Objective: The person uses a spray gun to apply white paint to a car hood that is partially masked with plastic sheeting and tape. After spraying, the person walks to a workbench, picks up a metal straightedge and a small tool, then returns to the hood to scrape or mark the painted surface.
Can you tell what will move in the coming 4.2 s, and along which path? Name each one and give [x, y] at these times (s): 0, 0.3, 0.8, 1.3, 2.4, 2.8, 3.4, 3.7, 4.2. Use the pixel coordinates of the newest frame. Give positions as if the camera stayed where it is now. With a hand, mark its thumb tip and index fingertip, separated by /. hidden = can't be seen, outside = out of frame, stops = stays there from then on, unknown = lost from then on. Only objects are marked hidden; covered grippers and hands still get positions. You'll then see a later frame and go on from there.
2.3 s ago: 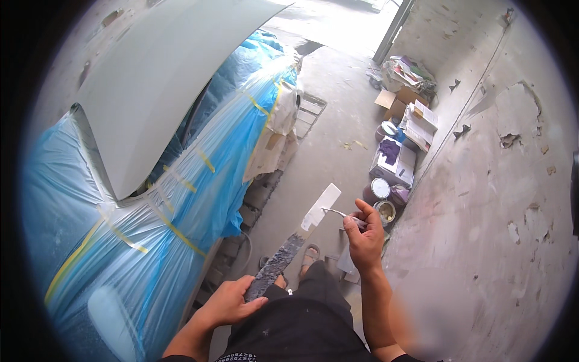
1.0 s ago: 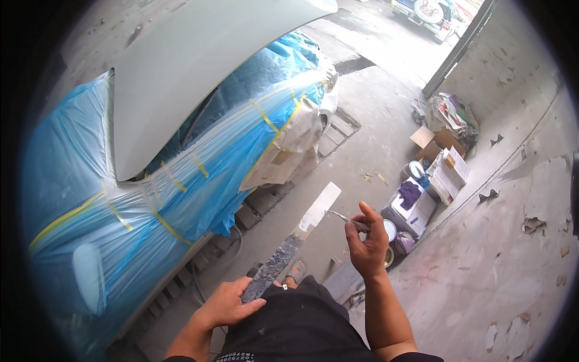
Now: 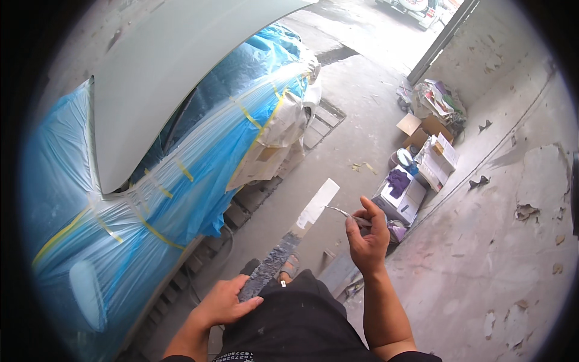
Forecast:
paint-covered flat metal stick: [290, 241] [290, 235] [289, 233] [290, 236] [285, 237] [278, 238] [278, 237] [278, 239] [268, 236]
small curved metal tweezers: [351, 217] [351, 209] [354, 201] [346, 207] [346, 199] [339, 197] [347, 190] [345, 187] [336, 184]
left hand: [261, 302]/[253, 284] [265, 298]/[256, 282] [266, 298]/[258, 282] [268, 300]/[258, 286] [261, 301]/[253, 286] [253, 301]/[245, 285] [257, 301]/[247, 287] [257, 302]/[247, 288] [247, 299]/[239, 286]
right hand: [350, 221]/[362, 198] [350, 212]/[362, 189] [355, 203]/[364, 182] [347, 209]/[356, 187] [345, 202]/[356, 180] [339, 199]/[350, 177] [344, 191]/[354, 172] [344, 189]/[354, 171] [339, 185]/[344, 168]

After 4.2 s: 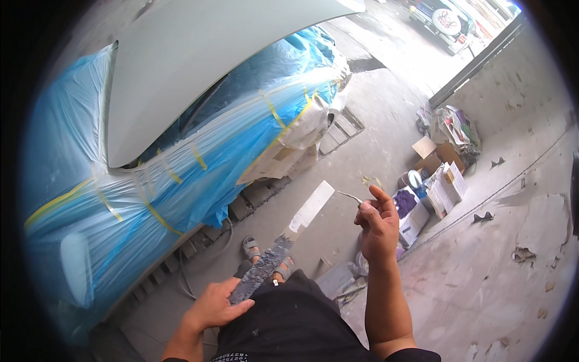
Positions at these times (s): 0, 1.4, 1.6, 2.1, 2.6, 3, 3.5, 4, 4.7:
paint-covered flat metal stick: [282, 243] [202, 206] [206, 207] stops
small curved metal tweezers: [361, 203] [217, 78] [197, 70] [184, 68] [176, 73] stops
left hand: [253, 304]/[245, 289] [185, 252]/[183, 247] [190, 253]/[187, 251] [190, 250]/[186, 250] [187, 247]/[183, 247] stops
right hand: [364, 205]/[371, 188] [218, 80]/[225, 57] [200, 72]/[201, 50] [188, 69]/[185, 50] [180, 73]/[174, 57] stops

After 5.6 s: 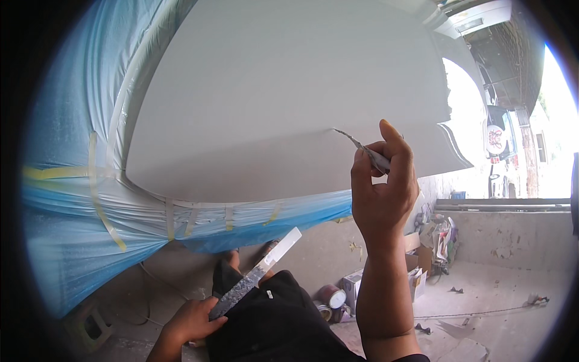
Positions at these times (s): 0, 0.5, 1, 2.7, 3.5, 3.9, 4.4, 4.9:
small curved metal tweezers: [364, 148] [365, 149] [366, 149] [364, 150] [378, 147] [371, 230] [336, 250] [333, 250]
right hand: [366, 155]/[381, 126] [368, 155]/[382, 126] [368, 155]/[383, 125] [367, 156]/[382, 127] [380, 151]/[398, 126] [369, 233]/[392, 212] [336, 252]/[349, 235] [333, 252]/[345, 236]

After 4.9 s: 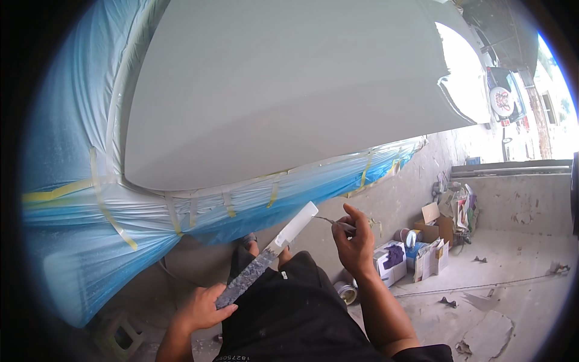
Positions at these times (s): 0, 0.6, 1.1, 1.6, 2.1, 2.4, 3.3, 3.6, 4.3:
small curved metal tweezers: [337, 224] [345, 222] [371, 200] [371, 123] [356, 107] [352, 106] [360, 105] [367, 153] [337, 222]
right hand: [337, 226]/[347, 208] [346, 224]/[354, 204] [370, 205]/[388, 174] [374, 129]/[394, 100] [358, 114]/[375, 82] [355, 112]/[370, 80] [361, 112]/[381, 82] [367, 158]/[387, 131] [336, 226]/[348, 205]

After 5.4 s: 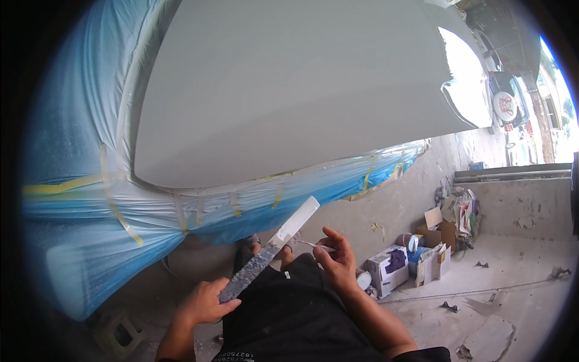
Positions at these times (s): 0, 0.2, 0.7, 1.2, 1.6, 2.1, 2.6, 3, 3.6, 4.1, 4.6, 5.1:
small curved metal tweezers: [317, 246] [315, 248] [316, 248] [312, 250] [315, 248] [378, 178] [362, 122] [358, 115] [353, 113] stops
right hand: [315, 249]/[323, 229] [315, 250]/[322, 231] [320, 248]/[318, 238] [316, 254]/[326, 232] [318, 254]/[332, 231] [377, 185]/[404, 159] [367, 131]/[383, 99] [361, 122]/[377, 90] [356, 120]/[371, 90] stops

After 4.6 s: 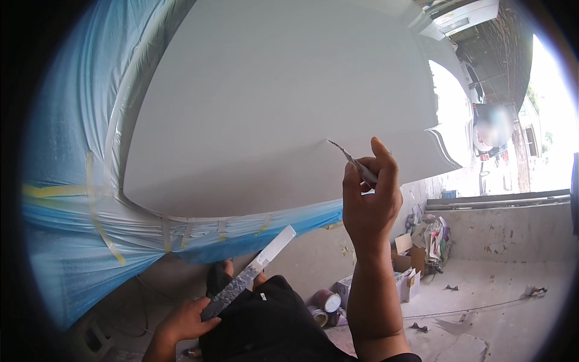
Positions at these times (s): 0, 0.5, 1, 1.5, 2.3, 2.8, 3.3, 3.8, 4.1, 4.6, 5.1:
small curved metal tweezers: [354, 162] [354, 163] [353, 162] [354, 163] [353, 162] [350, 167] stops
right hand: [355, 168]/[374, 142] [354, 169]/[373, 143] [354, 168]/[374, 143] [355, 169]/[373, 144] [355, 168]/[374, 143] [351, 172]/[371, 147] [345, 173]/[365, 147] stops

